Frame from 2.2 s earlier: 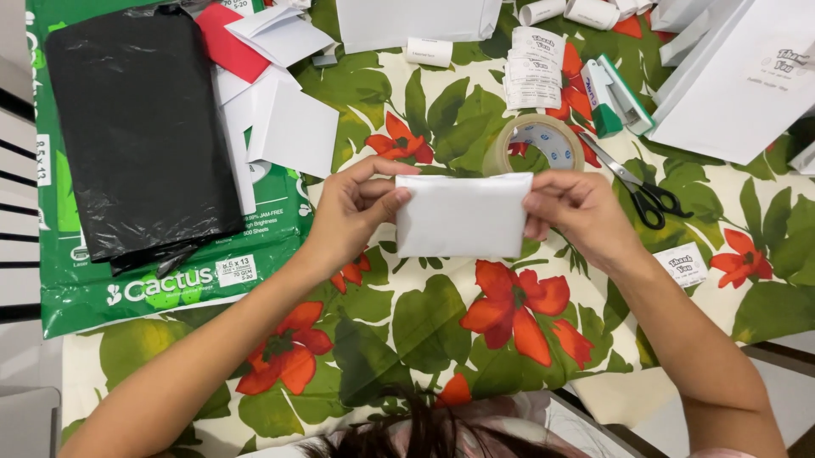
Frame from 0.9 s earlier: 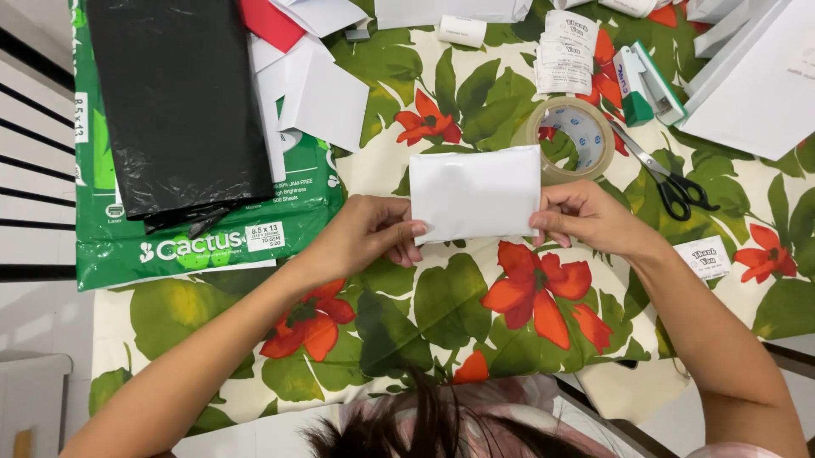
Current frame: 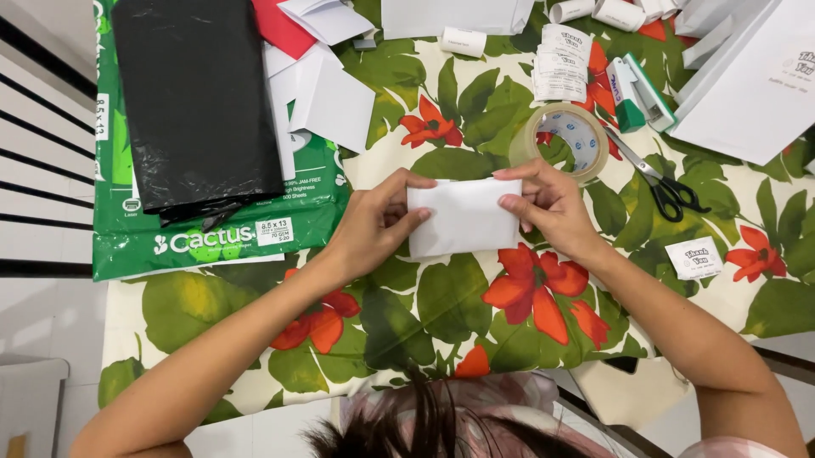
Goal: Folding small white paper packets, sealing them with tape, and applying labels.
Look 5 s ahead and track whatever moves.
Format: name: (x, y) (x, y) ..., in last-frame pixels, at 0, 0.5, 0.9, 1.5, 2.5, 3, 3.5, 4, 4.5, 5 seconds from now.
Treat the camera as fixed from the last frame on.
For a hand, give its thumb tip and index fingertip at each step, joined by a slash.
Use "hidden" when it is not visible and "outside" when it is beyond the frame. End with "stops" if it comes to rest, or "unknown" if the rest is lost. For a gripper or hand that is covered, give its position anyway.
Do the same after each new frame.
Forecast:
folded white paper packet: (463, 218) (472, 211) (467, 217) (461, 219) (447, 210) stops
roll of clear tape: (562, 144) (562, 144) (562, 144) (562, 144) (496, 121) (454, 98) stops
Thank You paper label: hidden hidden hidden hidden hidden hidden (567, 44) (590, 9) (457, 207) (454, 209)
left hand: (421, 213)/(430, 185) (436, 252)/(428, 183) (434, 254)/(435, 190) (446, 243)/(444, 181) (442, 239)/(457, 220) (446, 243)/(462, 214) (443, 241)/(459, 213) (445, 242)/(456, 210) (412, 210)/(416, 190) (435, 239)/(441, 217)
right hand: (508, 199)/(501, 175) (520, 198)/(532, 174) (518, 204)/(530, 184) (494, 203)/(498, 158) (501, 160)/(499, 142) (458, 143)/(445, 114) (572, 54)/(579, 26) (590, 22)/(591, 18) (456, 199)/(459, 176) (470, 203)/(472, 184)

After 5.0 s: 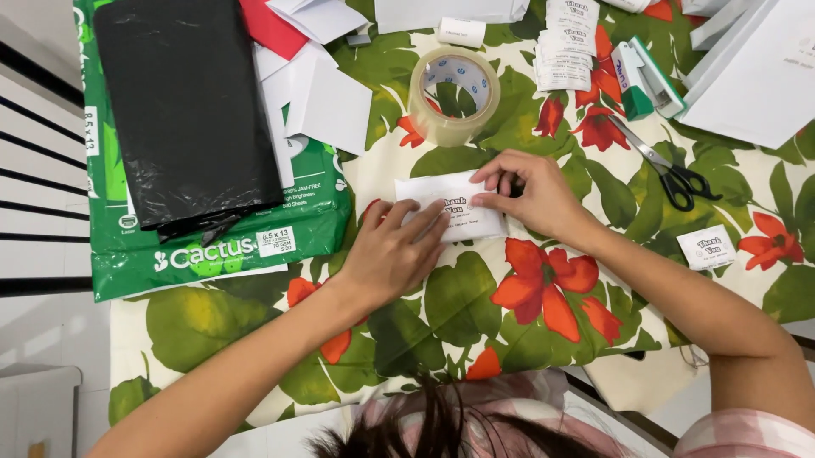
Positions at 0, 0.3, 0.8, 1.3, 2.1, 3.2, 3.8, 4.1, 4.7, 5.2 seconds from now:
roll of clear tape: (453, 94) (453, 94) (453, 94) (453, 94) (457, 93) (593, 78) (561, 115) (563, 129) (574, 139) (569, 141)
left hand: (441, 243)/(447, 220) (435, 238)/(441, 219) (448, 260)/(441, 226) (450, 260)/(441, 226) (435, 152)/(456, 133) (622, 112)/(625, 39) (614, 78)/(612, 77) (642, 61)/(637, 63) (635, 127)/(654, 51) (601, 137)/(637, 50)
right hand: (475, 203)/(477, 183) (475, 202)/(474, 181) (472, 202)/(474, 183) (475, 200)/(476, 182) (559, 104)/(539, 71) (573, 140)/(590, 129) (576, 135)/(584, 128) (590, 119)/(589, 125) (646, 155)/(630, 135) (703, 205)/(698, 183)

